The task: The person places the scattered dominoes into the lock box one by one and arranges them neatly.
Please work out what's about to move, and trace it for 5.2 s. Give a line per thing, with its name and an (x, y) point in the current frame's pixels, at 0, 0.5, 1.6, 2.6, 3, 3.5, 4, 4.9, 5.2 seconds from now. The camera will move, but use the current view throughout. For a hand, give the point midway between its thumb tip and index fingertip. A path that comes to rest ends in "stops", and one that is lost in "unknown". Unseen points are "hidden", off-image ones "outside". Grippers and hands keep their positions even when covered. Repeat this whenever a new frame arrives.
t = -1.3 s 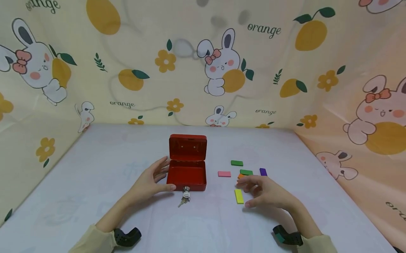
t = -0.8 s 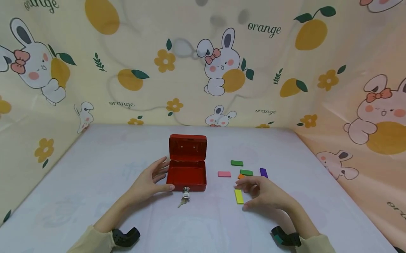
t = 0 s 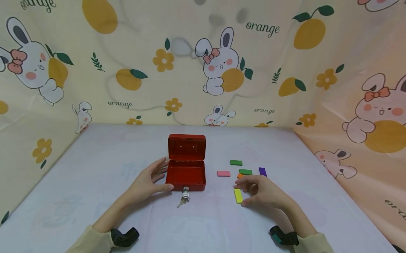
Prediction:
yellow domino: (239, 195) (239, 195) (234, 184) (206, 172) (192, 167) (176, 169) (172, 173) stops
right hand: (241, 193) (241, 193) (239, 182) (210, 169) (196, 165) (180, 168) (175, 172) stops

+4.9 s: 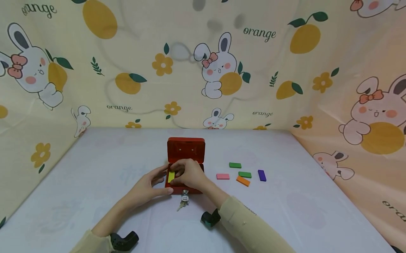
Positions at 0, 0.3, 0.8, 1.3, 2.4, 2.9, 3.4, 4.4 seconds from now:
right hand: (174, 175) (175, 175) (175, 176) (175, 174) (236, 168) (233, 172) (230, 173) (223, 173)

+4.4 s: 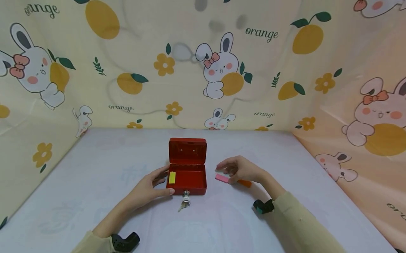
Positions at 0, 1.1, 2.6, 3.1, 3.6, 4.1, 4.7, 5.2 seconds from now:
pink domino: (222, 179) (221, 179) (222, 172) (221, 171) (225, 172) (223, 172) (216, 172) (201, 173)
right hand: (225, 174) (223, 175) (226, 170) (225, 169) (228, 171) (226, 171) (219, 171) (204, 172)

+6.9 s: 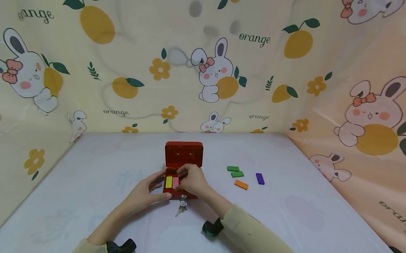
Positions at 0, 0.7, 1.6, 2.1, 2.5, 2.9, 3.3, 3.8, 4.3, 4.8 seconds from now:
right hand: (179, 180) (180, 181) (180, 179) (188, 179) (210, 178) (249, 171) (264, 170) (266, 173) (263, 175) (263, 176)

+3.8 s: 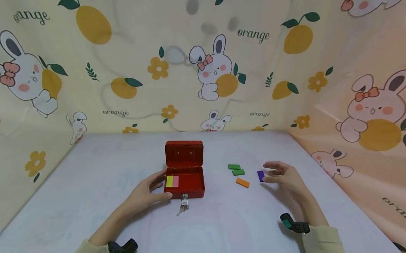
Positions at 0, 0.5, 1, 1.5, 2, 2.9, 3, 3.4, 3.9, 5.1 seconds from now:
purple domino: (261, 176) (261, 176) (261, 176) (261, 176) (260, 176) (261, 175) (261, 175) (260, 174) (254, 171) (226, 171)
right hand: (268, 171) (265, 173) (265, 174) (264, 173) (264, 174) (264, 173) (264, 172) (263, 171) (258, 169) (229, 171)

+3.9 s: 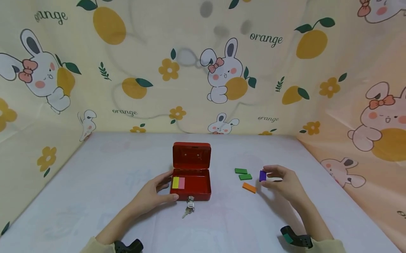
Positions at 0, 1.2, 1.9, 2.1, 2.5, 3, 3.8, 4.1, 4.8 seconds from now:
purple domino: (263, 176) (234, 175) (213, 176) (209, 176) (203, 179) (197, 180) (196, 179) (199, 177) (191, 183)
right hand: (266, 175) (237, 176) (216, 177) (211, 176) (205, 178) (200, 179) (199, 179) (202, 177) (194, 181)

